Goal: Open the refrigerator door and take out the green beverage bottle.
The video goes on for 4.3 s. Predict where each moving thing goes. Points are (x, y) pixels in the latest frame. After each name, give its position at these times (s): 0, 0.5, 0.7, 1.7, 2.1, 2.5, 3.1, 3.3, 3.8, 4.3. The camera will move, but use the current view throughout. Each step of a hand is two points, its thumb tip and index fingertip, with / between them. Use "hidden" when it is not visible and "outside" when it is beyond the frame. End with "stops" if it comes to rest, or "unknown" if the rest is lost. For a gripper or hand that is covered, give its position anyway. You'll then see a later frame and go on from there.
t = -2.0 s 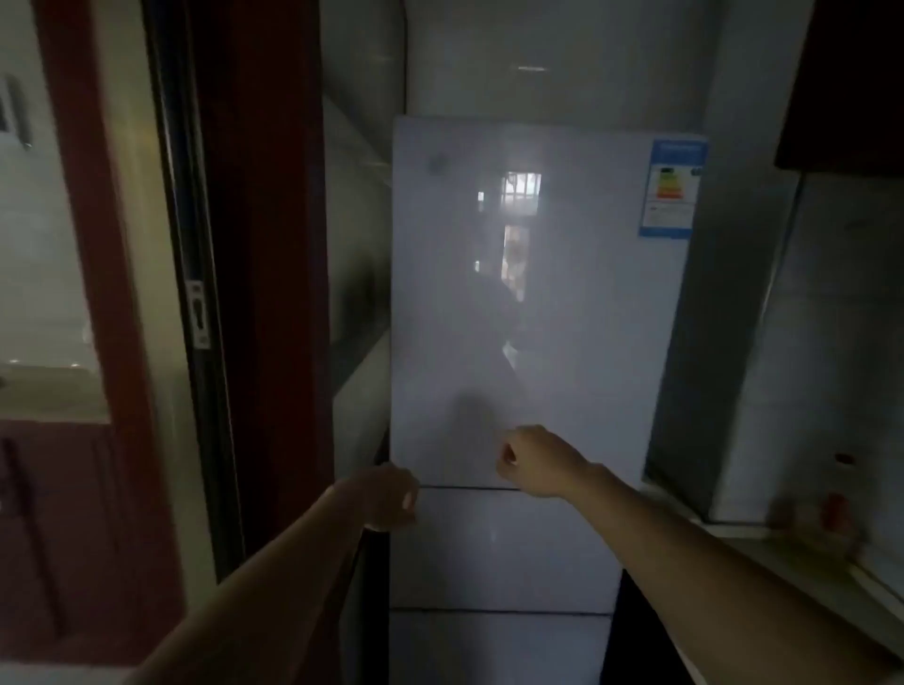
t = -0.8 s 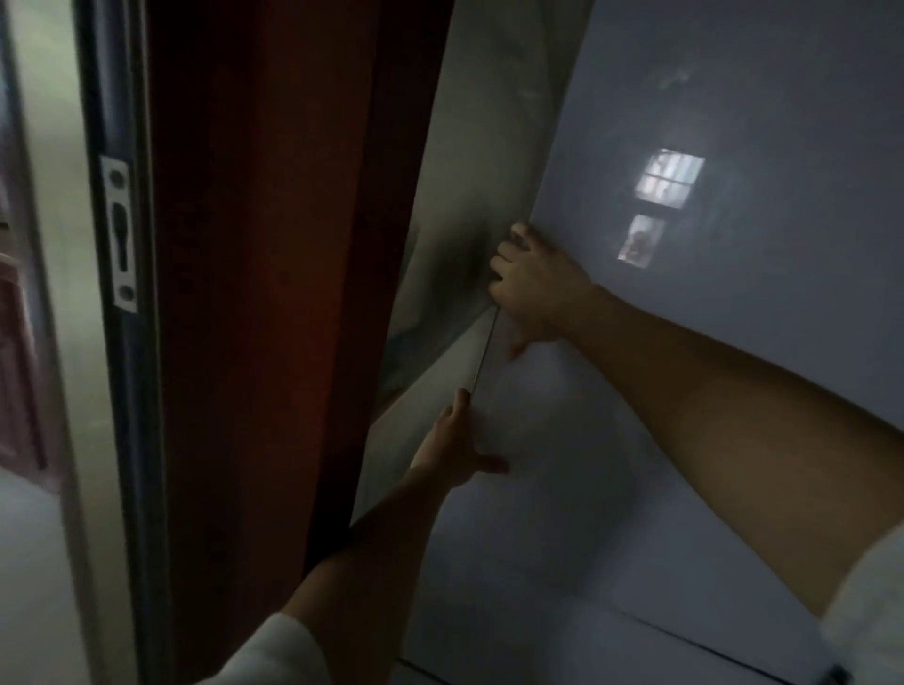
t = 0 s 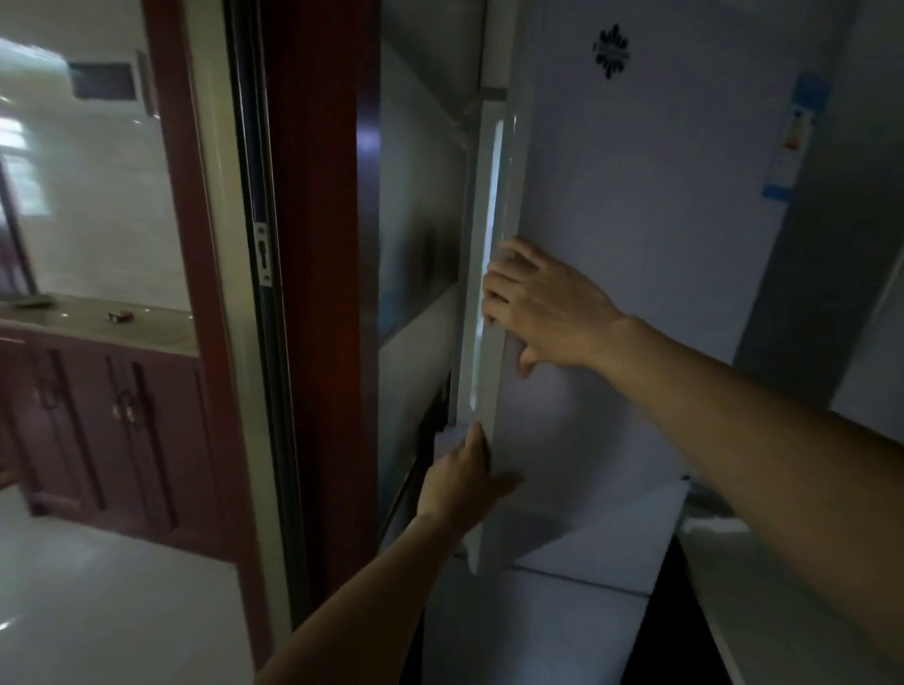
white upper refrigerator door: (636, 268) (722, 334) (795, 344) (812, 345) stops
green soda bottle: hidden (592, 285) (592, 285) (592, 285) (592, 285) (592, 285) (592, 285) (591, 284) (588, 283) (579, 301)
left hand: (522, 474)/(488, 433) (739, 525)/(676, 421) (852, 567)/(742, 476) (541, 464)/(535, 460) (551, 333)/(545, 327) (585, 306)/(571, 288) (604, 290)/(578, 274) (601, 293)/(584, 283) (597, 295)/(590, 277) (589, 316)/(580, 297)
right hand: (528, 376)/(503, 306) (847, 508)/(738, 352) outside/(839, 374) (633, 436)/(638, 427) (627, 428)/(633, 427) (622, 415)/(617, 422) (591, 329)/(599, 326) (585, 325)/(593, 322) (587, 331)/(594, 335) (583, 323)/(578, 332)

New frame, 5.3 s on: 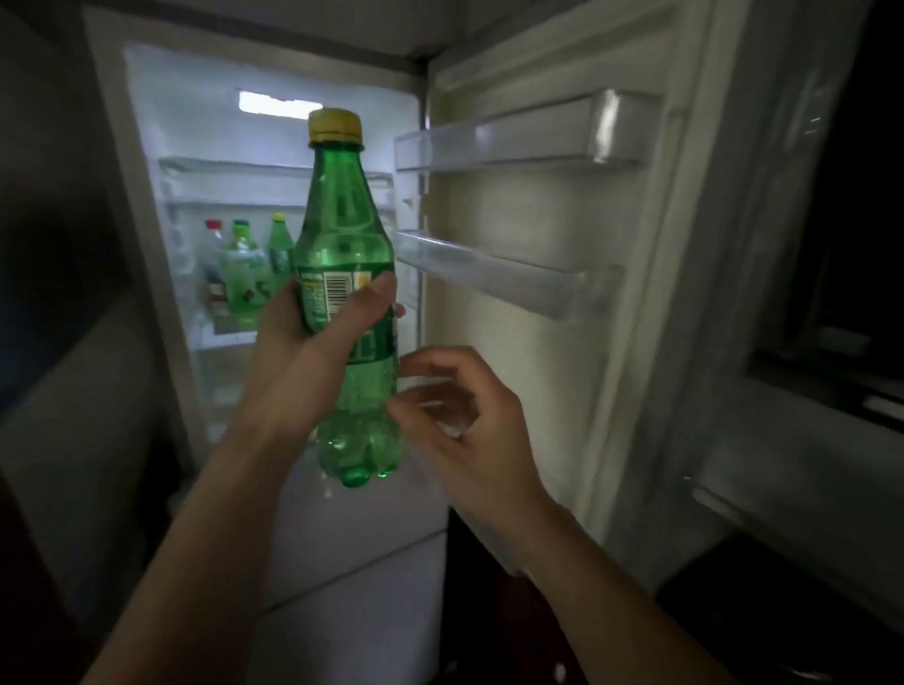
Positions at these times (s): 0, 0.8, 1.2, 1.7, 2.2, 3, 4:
white upper refrigerator door: (565, 297) (704, 279) (696, 290) (476, 242) (359, 253) (308, 239) (350, 240)
green soda bottle: (349, 311) (735, 303) (721, 285) (230, 342) (106, 297) (68, 280) (316, 295)
yellow bottle cap: (335, 129) (800, 121) (823, 38) (181, 13) (60, 100) (23, 149) (312, 211)
left hand: (394, 277)/(392, 282) (837, 269)/(750, 261) (813, 259)/(762, 239) (342, 294)/(245, 280) (178, 263)/(106, 246) (112, 253)/(57, 245) (339, 284)/(331, 280)
right hand: (393, 403)/(404, 371) (784, 316)/(797, 256) (688, 357)/(717, 260) (320, 360)/(353, 219) (168, 333)/(136, 261) (119, 282)/(87, 228) (345, 347)/(343, 329)

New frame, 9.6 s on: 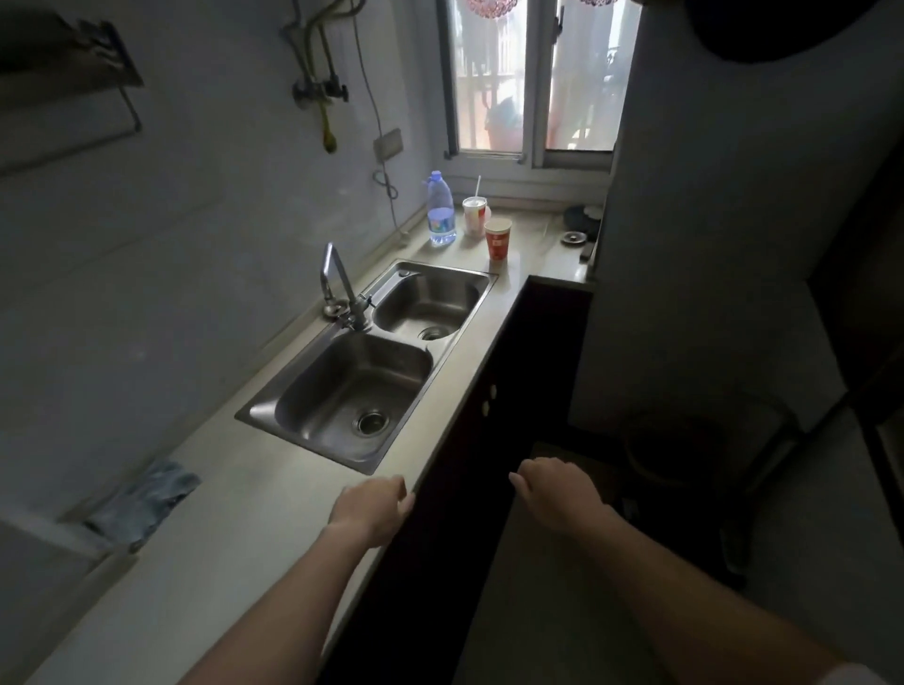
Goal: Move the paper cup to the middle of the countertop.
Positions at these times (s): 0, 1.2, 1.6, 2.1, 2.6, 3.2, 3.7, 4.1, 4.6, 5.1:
red and white paper cup: (497, 239) (497, 239) (497, 239) (495, 234) (434, 228) (364, 319) (254, 581) outside outside outside
left hand: (414, 493)/(401, 498) (498, 273)/(495, 277) (486, 256)/(482, 260) (474, 251)/(467, 246) (449, 245)/(426, 235) (404, 332)/(366, 336) (317, 581)/(248, 648) outside outside outside
right hand: (513, 472)/(530, 490) (539, 267)/(542, 271) (506, 242)/(524, 236) (485, 235)/(495, 224) (434, 222)/(429, 216) (386, 312)/(349, 306) (289, 578)/(224, 568) outside outside outside

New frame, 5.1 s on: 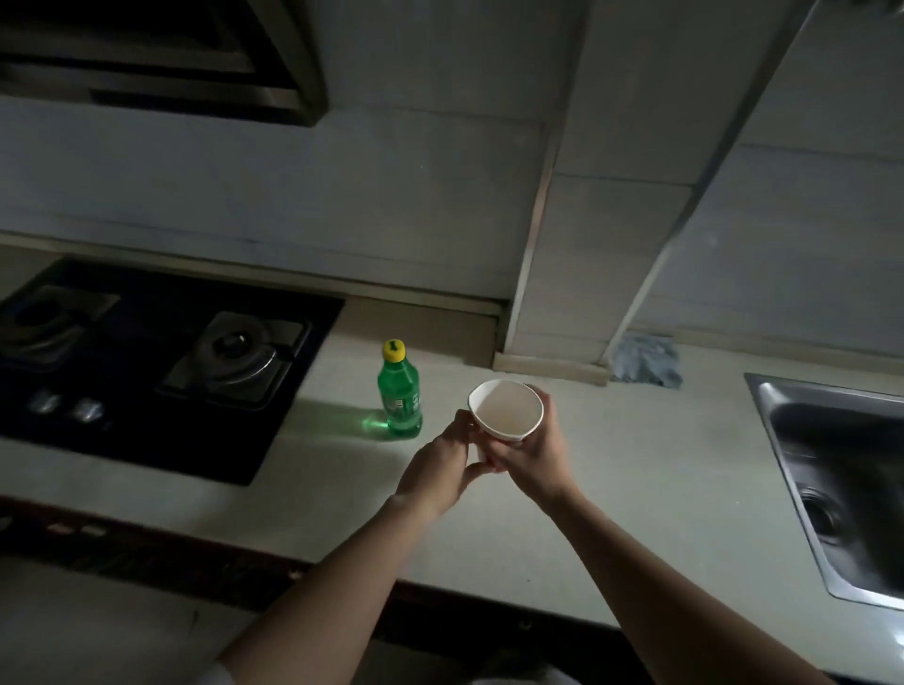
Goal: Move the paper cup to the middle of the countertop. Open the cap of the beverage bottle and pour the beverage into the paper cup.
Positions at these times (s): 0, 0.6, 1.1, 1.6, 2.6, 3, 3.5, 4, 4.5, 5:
green soda bottle: (400, 393) (400, 393) (400, 393) (400, 393) (401, 389) (413, 377) (446, 356) (441, 361) (430, 371) (424, 368)
yellow bottle cap: (394, 350) (394, 350) (394, 350) (394, 350) (398, 350) (434, 334) hidden hidden hidden hidden
left hand: (497, 463)/(472, 423) (486, 435)/(474, 409) (470, 436)/(466, 421) (467, 441)/(462, 435) (427, 415)/(404, 387) (426, 397)/(412, 371) (448, 374)/(441, 345) (447, 385)/(442, 351) (441, 398)/(439, 362) (433, 396)/(437, 354)
right hand: (475, 437)/(515, 393) (476, 421)/(512, 392) (471, 419)/(511, 396) (471, 416)/(514, 396) (494, 459)/(513, 443) (534, 427)/(535, 424) (486, 299)/(502, 339) (461, 290)/(499, 330) (452, 298)/(484, 330) (445, 288)/(476, 323)

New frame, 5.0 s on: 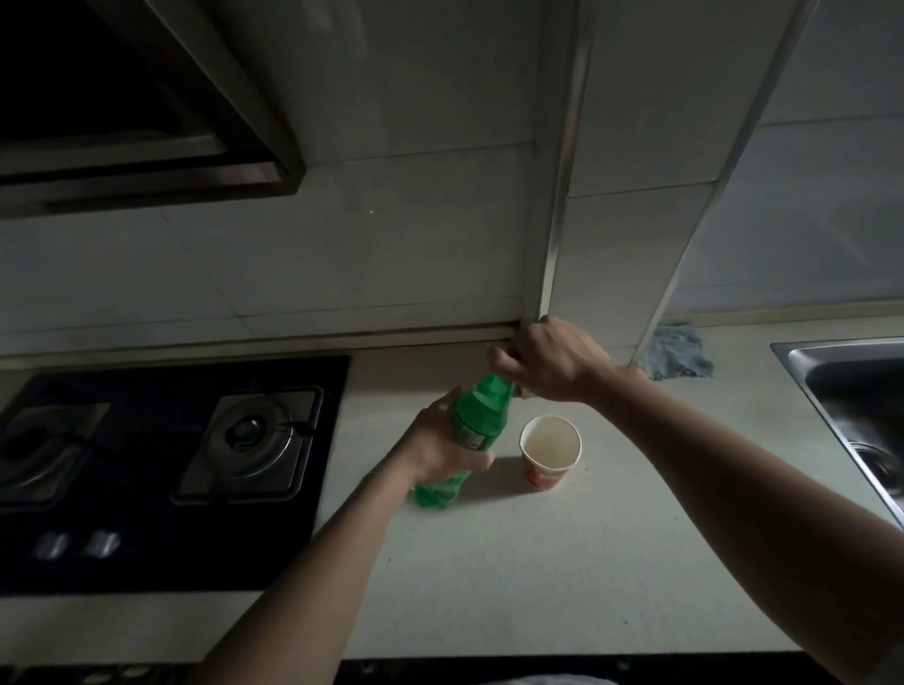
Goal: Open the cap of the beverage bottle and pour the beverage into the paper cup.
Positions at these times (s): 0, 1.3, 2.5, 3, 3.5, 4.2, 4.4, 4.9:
green soda bottle: (473, 428) (472, 412) (470, 404) (473, 405) (477, 395) (477, 396) (482, 396) (484, 400)
left hand: (492, 458)/(483, 409) (493, 437)/(481, 399) (493, 428)/(480, 390) (496, 432)/(484, 394) (503, 417)/(480, 386) (503, 420)/(482, 381) (505, 423)/(487, 383) (507, 427)/(488, 388)
right hand: (485, 344)/(525, 374) (478, 321)/(521, 352) (461, 318)/(514, 339) (463, 318)/(518, 336) (477, 315)/(515, 330) (500, 325)/(501, 314) (514, 333)/(503, 320) (504, 344)/(517, 330)

